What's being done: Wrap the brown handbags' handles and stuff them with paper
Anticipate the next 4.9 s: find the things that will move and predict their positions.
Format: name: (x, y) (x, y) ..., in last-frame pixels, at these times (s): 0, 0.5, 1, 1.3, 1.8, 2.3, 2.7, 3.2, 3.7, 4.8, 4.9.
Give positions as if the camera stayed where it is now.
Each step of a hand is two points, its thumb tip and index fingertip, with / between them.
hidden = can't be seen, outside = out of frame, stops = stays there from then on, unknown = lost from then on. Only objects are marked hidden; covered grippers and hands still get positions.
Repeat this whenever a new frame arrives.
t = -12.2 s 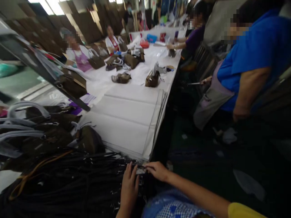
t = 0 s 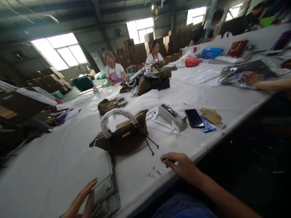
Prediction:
brown handbag with wrapped handles and leopard charm: (122, 137) (122, 137) (122, 137) (124, 136) (125, 149) (125, 175) (124, 168) (123, 166) (129, 170) stops
left hand: (98, 193)/(100, 180) (138, 141)/(137, 138) (141, 132)/(136, 128) (139, 134)/(137, 131) (145, 145)/(142, 136) (154, 154)/(148, 144) (147, 157)/(143, 146) (148, 154)/(141, 144) (162, 176)/(163, 159) (151, 160)/(150, 152) (149, 160)/(148, 151)
right hand: (163, 162)/(160, 160) (155, 135)/(154, 130) (144, 133)/(142, 133) (143, 124)/(145, 116) (143, 127)/(140, 125) (176, 140)/(172, 136) (176, 143)/(171, 141) (178, 153)/(174, 152) (186, 146)/(181, 150) (158, 152)/(154, 152) (159, 153)/(155, 153)

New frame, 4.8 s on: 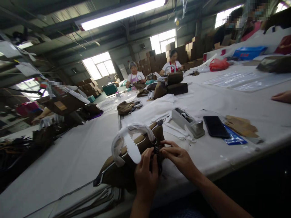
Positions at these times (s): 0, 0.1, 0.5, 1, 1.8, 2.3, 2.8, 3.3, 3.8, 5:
brown handbag with wrapped handles and leopard charm: (132, 159) (131, 158) (153, 136) (153, 132) (152, 132) (152, 131) (151, 131) (151, 131) (152, 129) (153, 129)
left hand: (154, 157)/(154, 148) (153, 157)/(153, 147) (152, 149)/(155, 146) (160, 145)/(159, 140) (156, 143)/(157, 137) (157, 143)/(157, 138) (157, 143)/(158, 138) (157, 142)/(160, 140) (163, 134)/(162, 135) (162, 130)/(160, 132)
right hand: (162, 151)/(159, 151) (164, 152)/(160, 152) (167, 158)/(164, 157) (171, 149)/(166, 146) (174, 147)/(170, 144) (173, 145)/(169, 143) (173, 144)/(169, 141) (172, 145)/(167, 141) (173, 140)/(166, 139) (170, 138)/(165, 137)

